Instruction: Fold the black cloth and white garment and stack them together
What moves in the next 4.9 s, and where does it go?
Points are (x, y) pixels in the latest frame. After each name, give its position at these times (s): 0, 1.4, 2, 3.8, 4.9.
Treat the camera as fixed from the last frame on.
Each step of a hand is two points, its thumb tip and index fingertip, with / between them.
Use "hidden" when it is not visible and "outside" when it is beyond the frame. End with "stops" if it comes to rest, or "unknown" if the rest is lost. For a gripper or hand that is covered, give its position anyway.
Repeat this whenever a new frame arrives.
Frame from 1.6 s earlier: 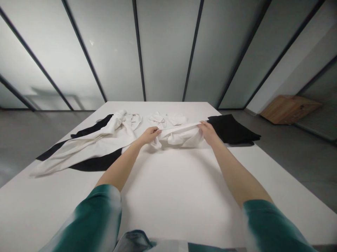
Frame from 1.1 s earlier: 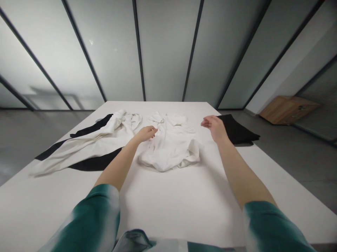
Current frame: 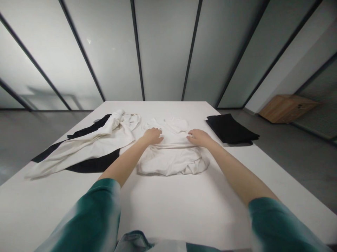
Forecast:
left hand: (163, 139)/(160, 136) (160, 136)/(158, 131) (161, 134)/(159, 129) (167, 137)/(166, 131) (154, 135)/(155, 131)
right hand: (187, 138)/(188, 136) (209, 122)/(207, 120) (191, 131)/(192, 127) unknown

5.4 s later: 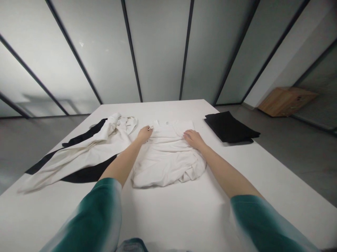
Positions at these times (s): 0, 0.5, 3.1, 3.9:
left hand: (152, 129)/(151, 131) (129, 125)/(125, 123) (126, 125)/(128, 123) (153, 123)/(154, 120)

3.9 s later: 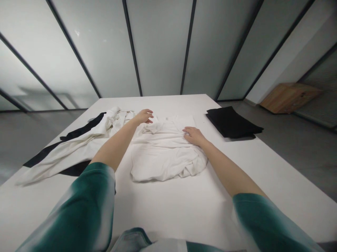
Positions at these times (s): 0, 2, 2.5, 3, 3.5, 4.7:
white shirt: (167, 147) (169, 148) (168, 143) (168, 138) (166, 135) (167, 131)
left hand: (153, 117)/(153, 114) (145, 109)/(144, 108) (153, 134)/(146, 128) (155, 132)/(149, 125) (154, 157)/(150, 148) unknown
right hand: (185, 136)/(182, 131) (191, 111)/(191, 109) (185, 134)/(187, 129) (182, 133)/(186, 126) (189, 152)/(188, 144) (211, 135)/(208, 140)

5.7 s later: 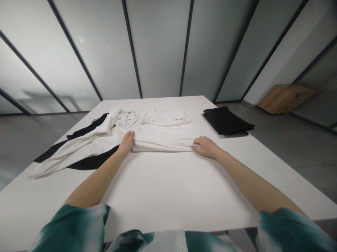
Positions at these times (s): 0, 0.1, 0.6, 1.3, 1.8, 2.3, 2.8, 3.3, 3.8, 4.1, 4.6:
white shirt: (165, 131) (165, 131) (165, 132) (165, 131) (165, 131) (166, 130) (166, 130) (168, 130) (167, 125) (166, 125) (168, 141)
left hand: (136, 131)/(134, 137) (134, 130)/(132, 137) (142, 137)/(138, 138) (138, 134)/(134, 135) (136, 135)/(134, 136) (138, 135)/(135, 135) (133, 136)/(134, 137) (133, 136)/(134, 134) (138, 121)/(138, 116) (152, 134)/(148, 127) (149, 153)/(145, 145)
right hand: (192, 147)/(193, 146) (194, 146)/(194, 146) (193, 143)/(191, 142) (192, 146)/(191, 147) (192, 144)/(191, 142) (201, 135)/(199, 134) (201, 142)/(201, 143) (210, 133)/(210, 134) (200, 118)/(199, 115) (184, 132)/(188, 125) (194, 153)/(197, 146)

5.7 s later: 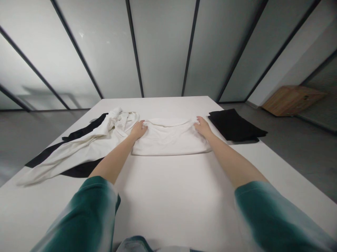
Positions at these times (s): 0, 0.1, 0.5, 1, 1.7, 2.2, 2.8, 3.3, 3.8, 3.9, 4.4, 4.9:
white shirt: (170, 137) (170, 137) (170, 137) (170, 137) (169, 142) (169, 142) (171, 140) (170, 141) (162, 136) (162, 135) (171, 141) (168, 145)
left hand: (147, 126)/(144, 120) (147, 128)/(143, 125) (146, 145)/(139, 134) (133, 150)/(137, 145) (147, 126)/(148, 124) (146, 121)/(145, 117) (153, 136)/(149, 130) (158, 143)/(156, 134) (155, 137)/(148, 130) (154, 136)/(146, 130) (157, 134)/(155, 133) (153, 135)/(149, 135)
right hand: (193, 124)/(195, 117) (192, 129)/(193, 122) (198, 140)/(203, 135) (211, 147)/(206, 144) (191, 127)/(188, 124) (190, 120)/(190, 116) (189, 138)/(190, 132) (188, 141)/(186, 140) (181, 146)/(179, 146) (180, 148)/(179, 147) (195, 134)/(199, 128) (193, 136)/(198, 135)

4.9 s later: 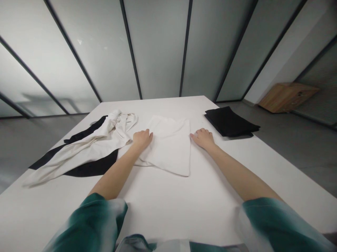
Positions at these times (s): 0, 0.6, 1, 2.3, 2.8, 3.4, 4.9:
white shirt: (167, 143) (167, 144) (168, 143) (169, 132) (169, 132) (166, 136) (168, 142)
left hand: (152, 134)/(148, 135) (148, 132)/(146, 132) (148, 130)/(149, 126) (159, 136)/(158, 129) (161, 140)/(159, 134) (162, 134)/(159, 138) (157, 137)/(154, 135)
right hand: (190, 134)/(196, 133) (188, 133)/(188, 135) (192, 129)/(192, 126) (184, 133)/(183, 128) (182, 138)/(181, 133) (185, 134)/(183, 134) (181, 136)/(181, 137)

